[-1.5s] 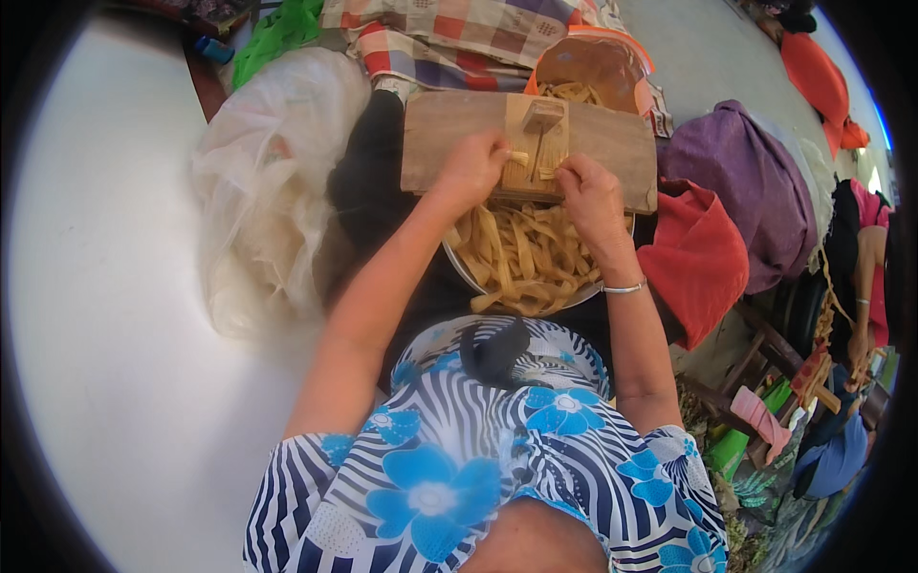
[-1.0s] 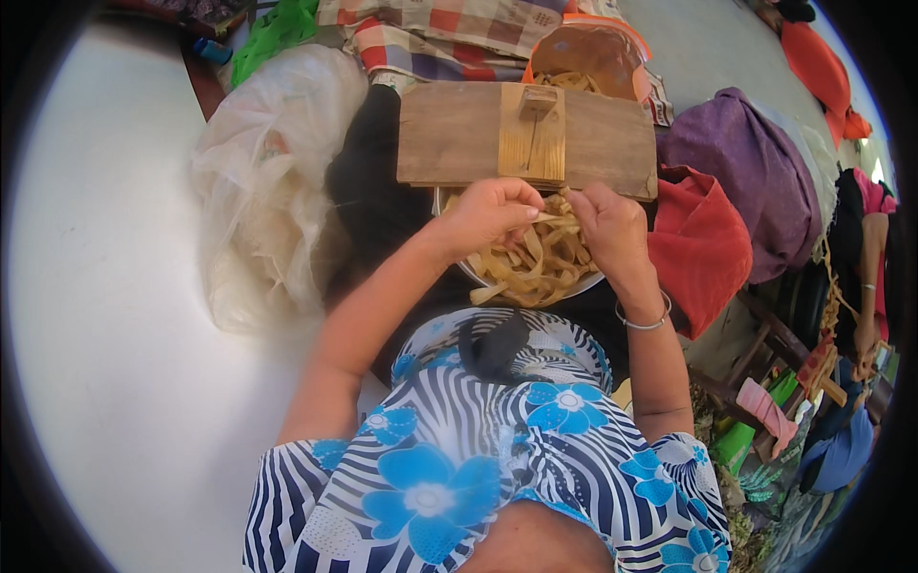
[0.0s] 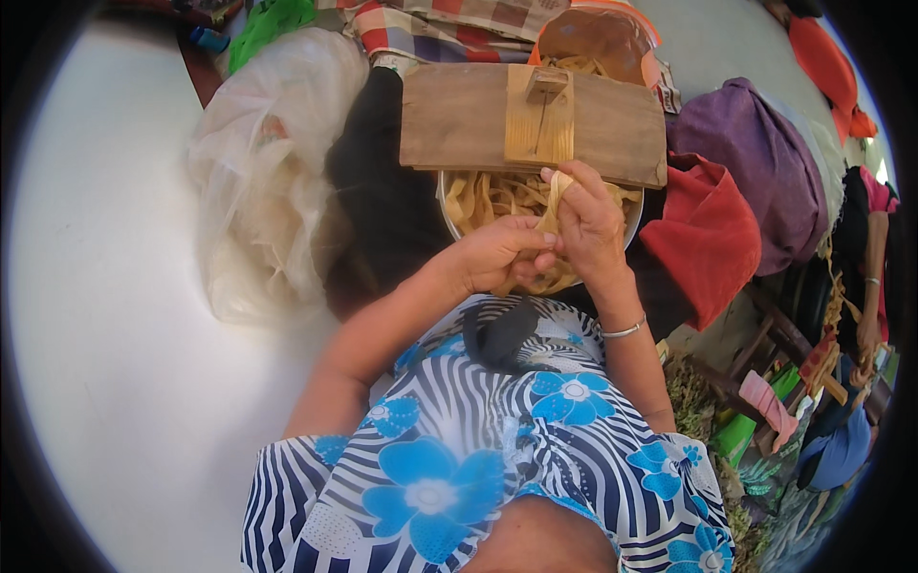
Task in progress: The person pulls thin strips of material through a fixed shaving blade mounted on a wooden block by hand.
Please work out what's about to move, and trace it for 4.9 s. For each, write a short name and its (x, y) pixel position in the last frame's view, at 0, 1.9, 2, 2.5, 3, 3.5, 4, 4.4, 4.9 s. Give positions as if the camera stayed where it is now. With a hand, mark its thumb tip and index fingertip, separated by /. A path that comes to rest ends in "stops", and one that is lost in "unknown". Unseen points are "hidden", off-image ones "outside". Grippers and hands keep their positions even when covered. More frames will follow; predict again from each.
long pale yellow strip: (554, 201) (537, 138) (537, 135) (541, 164) (583, 190) (549, 190) (554, 210) (555, 189) (515, 188)
left hand: (550, 236)/(557, 244) (511, 135)/(516, 139) (512, 133)/(516, 136) (543, 168)/(544, 179) (561, 191)/(577, 191) (545, 215)/(548, 216) (536, 219)/(552, 193) (546, 192)/(542, 184) (511, 217)/(509, 212)
right hand: (557, 195)/(558, 195) (571, 137)/(564, 137) (568, 136)/(563, 136) (557, 165)/(558, 158) (566, 193)/(550, 175) (558, 191)/(558, 187) (550, 204)/(534, 214) (559, 202)/(553, 193) (587, 179)/(579, 162)

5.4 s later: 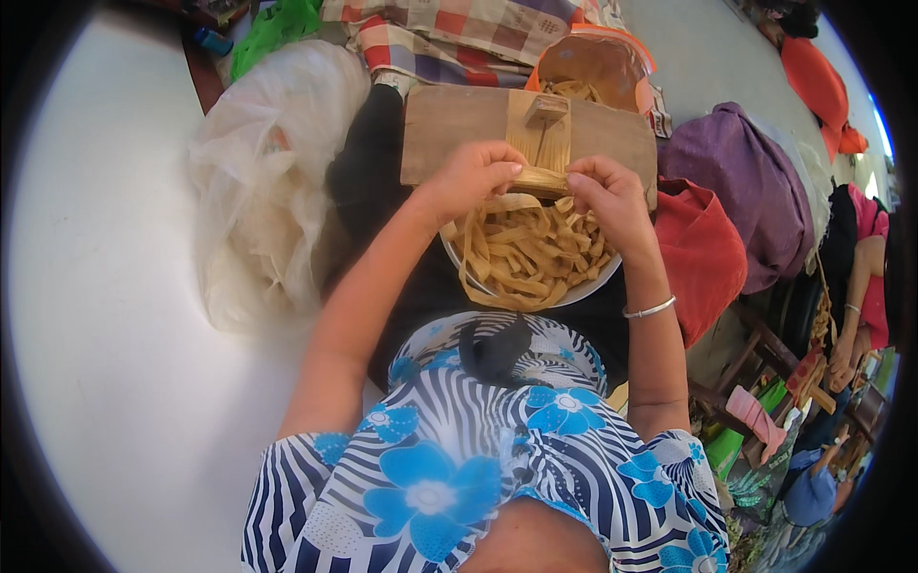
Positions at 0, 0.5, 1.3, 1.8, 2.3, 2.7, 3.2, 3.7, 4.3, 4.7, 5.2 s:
long pale yellow strip: (539, 179) (533, 163) (544, 230) (573, 207) (556, 242) (548, 225) (541, 225) (545, 192) (498, 163) (561, 227) (571, 212)
left hand: (521, 170)/(525, 176) (518, 151)/(513, 147) (546, 214)/(539, 217) (567, 237)/(575, 215) (536, 247)/(539, 239) (543, 236)/(542, 221) (517, 242)/(513, 240) (519, 193)/(524, 191) (498, 154)/(494, 156) (555, 236)/(554, 242) (562, 236)/(576, 232)
right hand: (571, 179)/(567, 178) (563, 163)/(563, 161) (542, 257)/(548, 265) (577, 209)/(569, 183) (549, 238)/(537, 251) (541, 237)/(533, 230) (576, 207)/(570, 193) (585, 199)/(589, 210) (600, 198)/(603, 189) (565, 228)/(574, 229) (566, 224)/(561, 195)

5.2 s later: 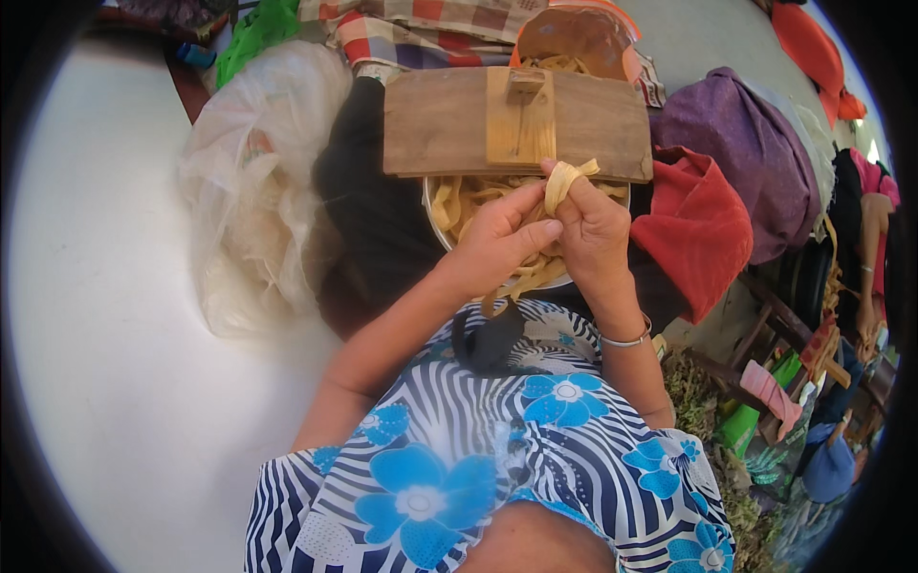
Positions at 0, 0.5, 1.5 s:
long pale yellow strip: (559, 186) (540, 225) (531, 212)
left hand: (551, 212)/(567, 207) (520, 230)/(527, 217) (505, 220)/(504, 212)
right hand: (556, 199)/(547, 169) (538, 225)/(533, 231) (575, 190)/(573, 166)

